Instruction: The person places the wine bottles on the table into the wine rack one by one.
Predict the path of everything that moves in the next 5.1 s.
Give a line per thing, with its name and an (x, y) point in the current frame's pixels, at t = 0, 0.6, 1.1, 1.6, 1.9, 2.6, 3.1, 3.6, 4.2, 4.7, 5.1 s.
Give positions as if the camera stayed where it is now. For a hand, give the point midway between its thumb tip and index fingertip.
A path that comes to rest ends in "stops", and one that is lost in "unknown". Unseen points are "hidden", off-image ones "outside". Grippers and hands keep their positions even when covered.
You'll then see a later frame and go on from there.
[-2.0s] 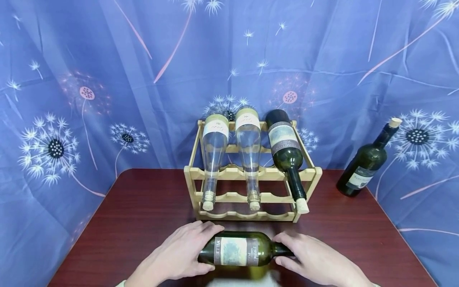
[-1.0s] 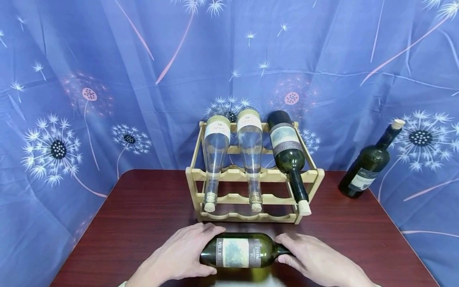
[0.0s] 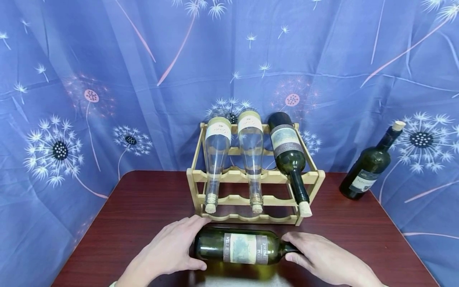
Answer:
green wine bottle with a landscape picture label: (253, 247) (254, 244) (255, 240) (255, 238) (255, 236) (256, 227) (251, 227) (244, 228) (237, 229) (232, 228) (229, 226)
left hand: (212, 243) (200, 236) (192, 229) (189, 222) (189, 218) (188, 213) unknown
right hand: (284, 250) (284, 246) (286, 246) (285, 246) (285, 248) (285, 247) (279, 251) (270, 262) (260, 269) (253, 275) (246, 273)

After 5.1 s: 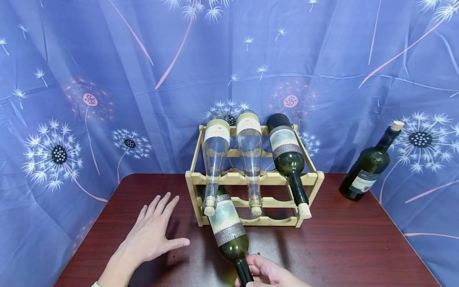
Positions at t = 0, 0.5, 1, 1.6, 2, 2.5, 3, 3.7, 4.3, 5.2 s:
green wine bottle with a landscape picture label: (228, 228) (226, 225) (221, 221) (218, 214) (218, 208) (217, 201) (218, 194) (219, 187) (220, 184) (221, 182)
right hand: (245, 276) (240, 273) (231, 270) (225, 263) (221, 257) (217, 245) (216, 234) (215, 223) (215, 216) (219, 213)

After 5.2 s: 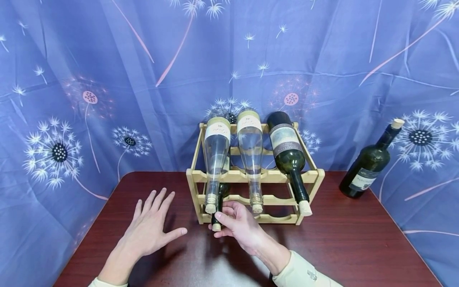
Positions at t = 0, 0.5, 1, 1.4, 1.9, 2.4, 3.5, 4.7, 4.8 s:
right hand: (219, 210) (219, 209) (218, 209) (219, 209) (219, 211) (224, 215) (247, 234) (298, 232) (301, 232)

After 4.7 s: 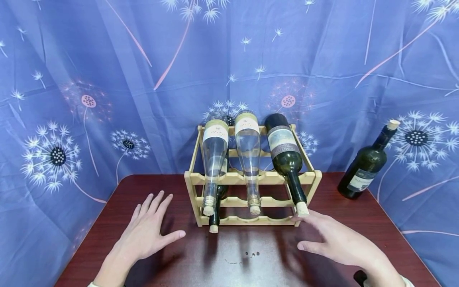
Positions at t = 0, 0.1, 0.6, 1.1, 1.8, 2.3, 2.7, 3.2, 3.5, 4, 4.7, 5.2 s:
right hand: (296, 233) (299, 233) (313, 223) (320, 211) (339, 196) (350, 191) (353, 187) (361, 181) (364, 178) (365, 174) (363, 176) (360, 181)

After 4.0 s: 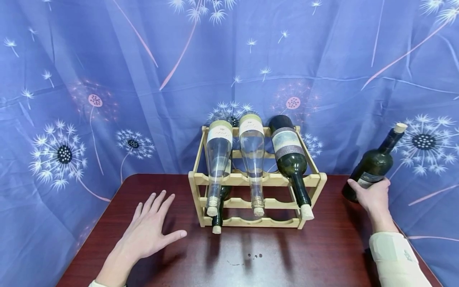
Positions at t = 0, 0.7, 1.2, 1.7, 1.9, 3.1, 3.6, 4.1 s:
dark green wine bottle with a white text label: (372, 168) (372, 170) (372, 173) (372, 177) (372, 178) (360, 197) (361, 209) (357, 218)
right hand: (370, 178) (369, 179) (365, 184) (366, 186) (366, 188) (356, 209) (359, 220) (357, 229)

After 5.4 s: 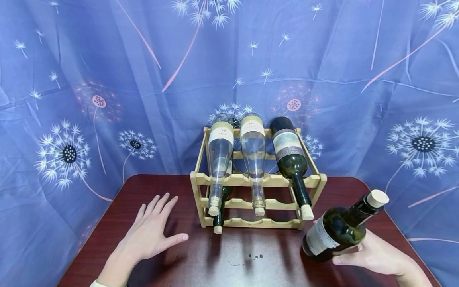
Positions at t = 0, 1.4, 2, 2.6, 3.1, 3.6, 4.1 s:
dark green wine bottle with a white text label: (339, 230) (315, 242) (305, 243) (296, 246) (286, 244) (280, 246) (271, 247)
right hand: (333, 240) (303, 249) (293, 249) (285, 252) (273, 253) (264, 261) (253, 265)

